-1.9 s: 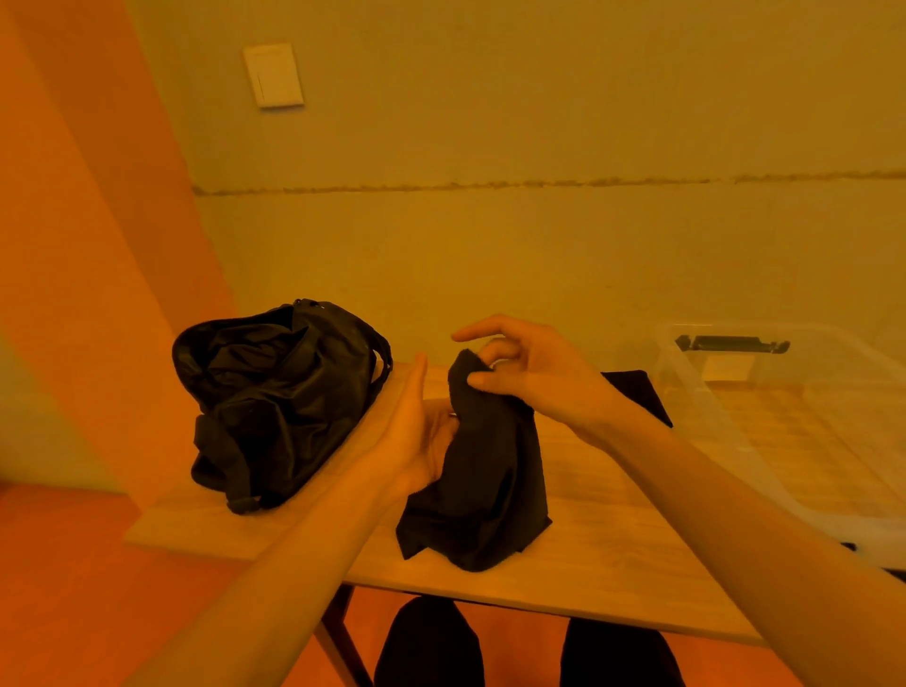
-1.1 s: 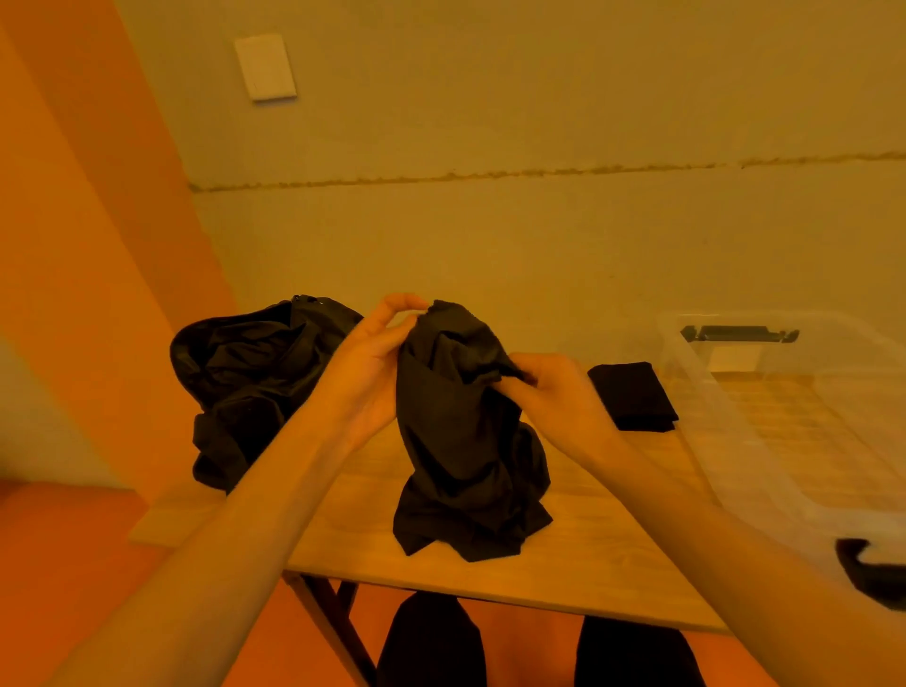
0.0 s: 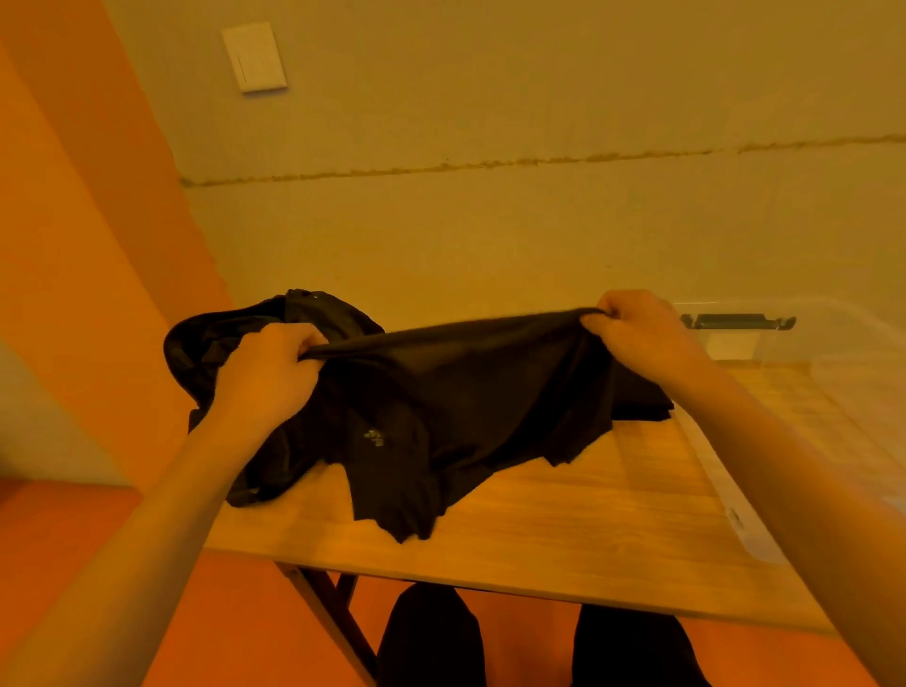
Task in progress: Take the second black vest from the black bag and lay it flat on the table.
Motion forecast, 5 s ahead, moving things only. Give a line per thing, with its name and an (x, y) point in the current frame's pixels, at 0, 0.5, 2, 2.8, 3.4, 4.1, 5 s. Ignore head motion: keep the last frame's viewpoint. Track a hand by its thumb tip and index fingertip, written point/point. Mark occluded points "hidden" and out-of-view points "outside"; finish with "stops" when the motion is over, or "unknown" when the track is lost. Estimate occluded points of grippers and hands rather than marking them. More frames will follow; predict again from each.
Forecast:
black sleeveless V-neck vest: (453, 404) (442, 445) (477, 471) (492, 441) (483, 433) (480, 421) (485, 414)
left hand: (309, 352)/(331, 357) (392, 350)/(385, 356) (418, 341)/(415, 341) (337, 404)/(329, 415) (354, 330)/(359, 326) (378, 327)/(371, 258) (341, 282)/(363, 278)
right hand: (580, 317)/(590, 330) (479, 318)/(487, 346) (496, 347)/(500, 357) (588, 302)/(574, 302) (605, 359)/(592, 368) (534, 401)/(540, 393) (609, 261)/(602, 248)

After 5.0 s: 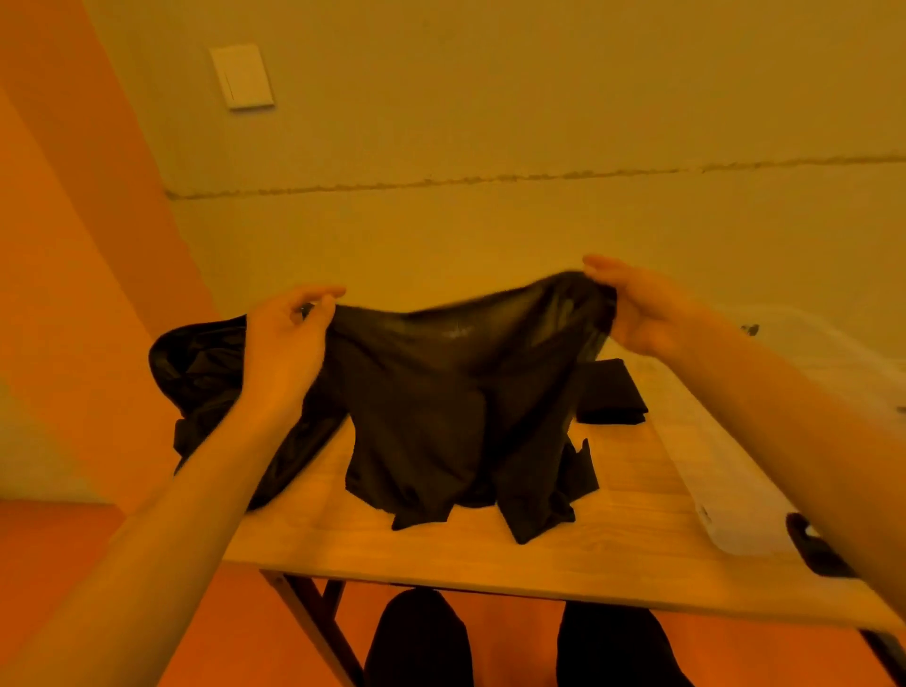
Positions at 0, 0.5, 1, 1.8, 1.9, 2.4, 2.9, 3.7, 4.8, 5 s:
black sleeveless V-neck vest: (467, 418) (461, 243) (409, 185) (423, 202) (412, 189) (378, 227) (390, 245) (349, 217) outside (388, 43)
left hand: (327, 293)/(349, 289) outside outside outside outside outside outside outside unknown
right hand: (582, 273)/(576, 260) outside outside outside outside outside outside outside unknown

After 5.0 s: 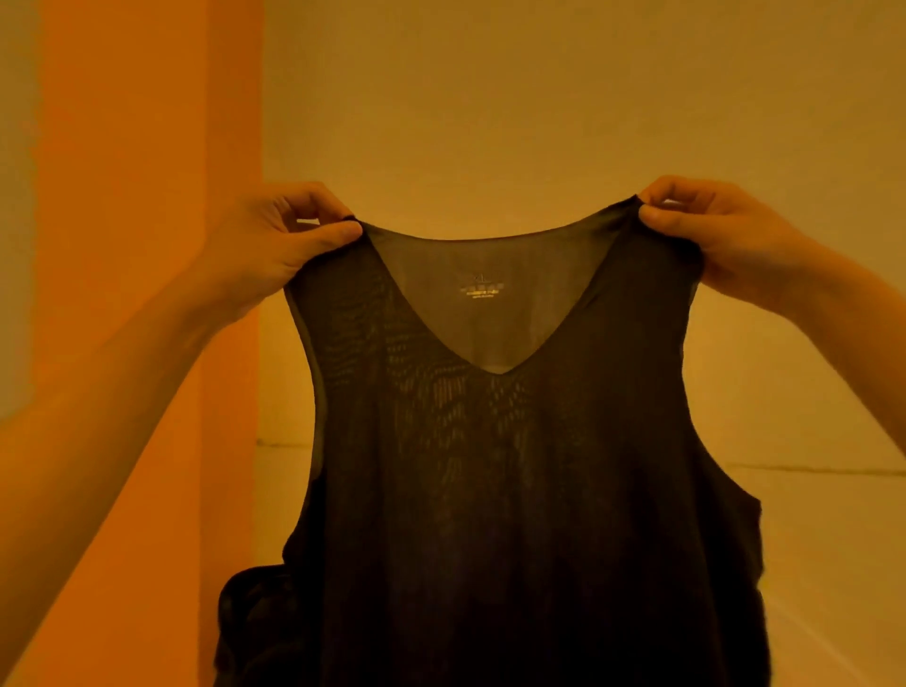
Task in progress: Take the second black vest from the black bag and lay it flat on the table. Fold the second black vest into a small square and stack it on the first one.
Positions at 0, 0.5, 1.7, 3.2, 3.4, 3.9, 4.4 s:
black sleeveless V-neck vest: (512, 545) (488, 644) outside outside outside outside (480, 573)
left hand: (358, 226)/(355, 231) (425, 423)/(422, 425) (477, 639)/(468, 617) outside outside outside (381, 454)/(379, 464)
right hand: (642, 210)/(641, 216) (545, 439)/(551, 446) (488, 627)/(490, 620) outside outside outside (590, 470)/(590, 473)

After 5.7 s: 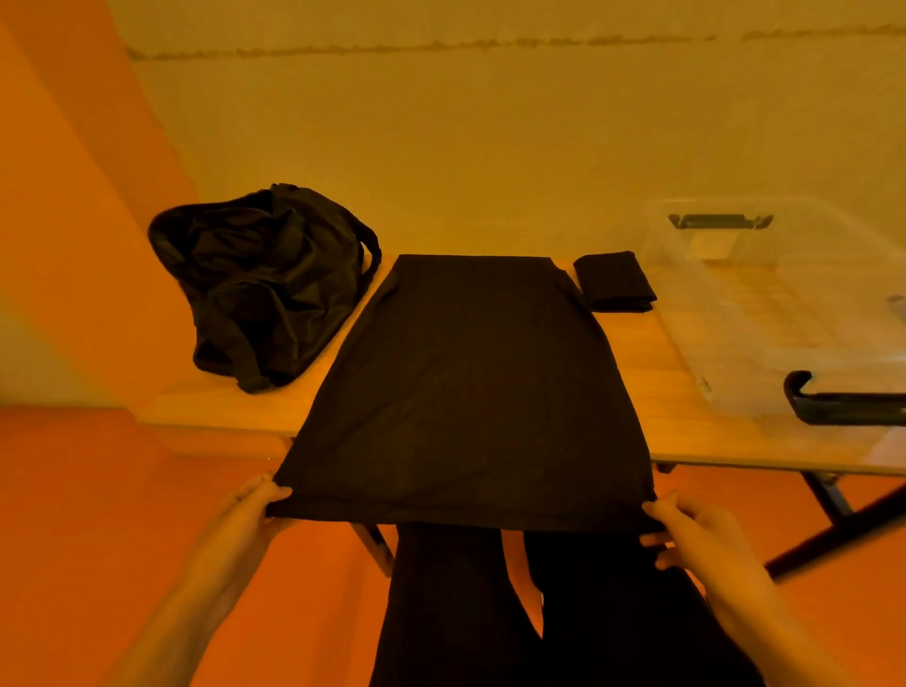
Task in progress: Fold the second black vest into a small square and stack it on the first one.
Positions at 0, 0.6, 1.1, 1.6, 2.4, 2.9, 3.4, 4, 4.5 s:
black sleeveless V-neck vest: (470, 375) (467, 395) (468, 394) (469, 350) (474, 353) (469, 356) (460, 352) stops
left hand: (291, 488)/(299, 493) (271, 537)/(255, 544) (291, 538)/(304, 556) (506, 359)/(508, 323) (425, 323)/(396, 296) (440, 341)/(426, 304) (412, 319)/(399, 290) (438, 320)/(428, 284) (388, 291)/(355, 276)
right hand: (644, 506)/(638, 524) (653, 550)/(665, 531) (661, 548)/(643, 542) (516, 344)/(521, 313) (528, 325)/(529, 298) (500, 332)/(496, 295) (451, 350)/(457, 319) stops

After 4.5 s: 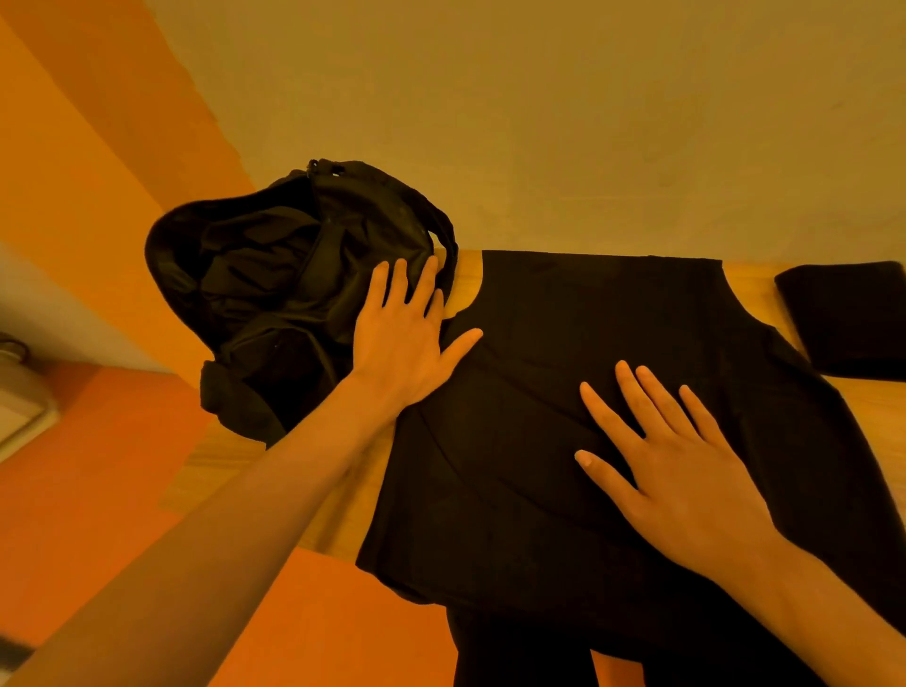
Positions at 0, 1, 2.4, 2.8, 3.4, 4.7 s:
black sleeveless V-neck vest: (587, 432) (599, 444) (596, 434) (595, 430) (590, 436) (616, 461)
left hand: (480, 326)/(432, 291) (519, 419)/(481, 348) (825, 397)/(793, 329) (839, 407)/(783, 320) (829, 433)/(811, 366) (790, 456)/(740, 359)
right hand: (585, 444)/(588, 382) (617, 460)/(634, 396) (769, 540)/(795, 468) (770, 573)/(792, 492) (789, 576)/(806, 501) (808, 557)/(817, 467)

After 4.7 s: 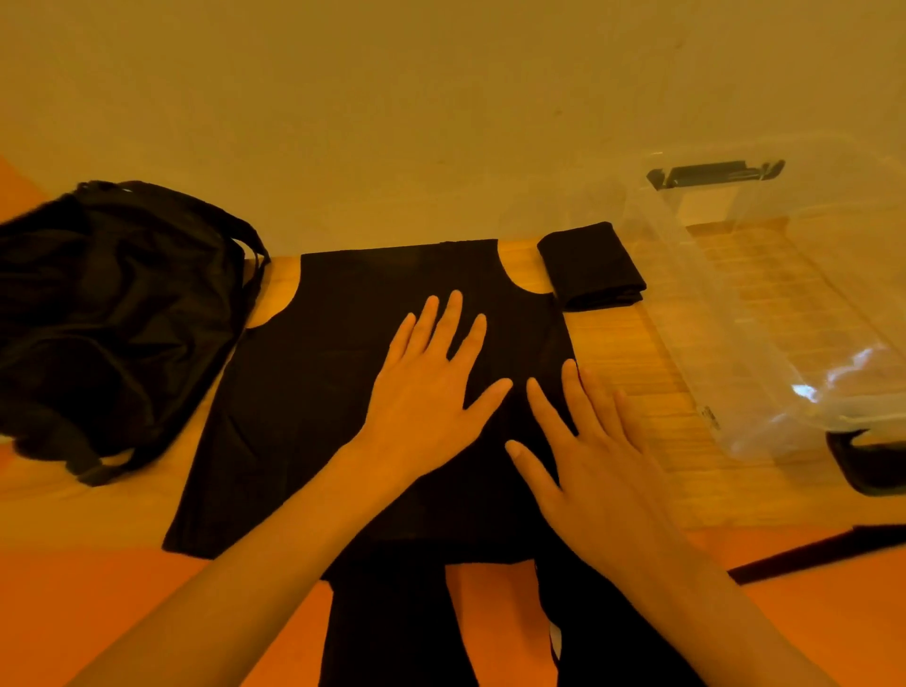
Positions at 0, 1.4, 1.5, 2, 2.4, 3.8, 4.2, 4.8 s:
black sleeveless V-neck vest: (389, 404) (395, 468) (393, 475) (392, 474) (386, 521) (353, 578) (287, 611) (388, 377)
left hand: (507, 372)/(481, 308) (226, 640)/(221, 625) (196, 666)/(188, 652) (185, 677)/outside outside unknown
right hand: (515, 440)/(536, 378) (609, 576)/(604, 586) (594, 592)/(607, 583) (558, 561)/(562, 534) (602, 604)/(600, 612) outside/(717, 670) (741, 566)/(704, 564) (558, 250)/(568, 288)

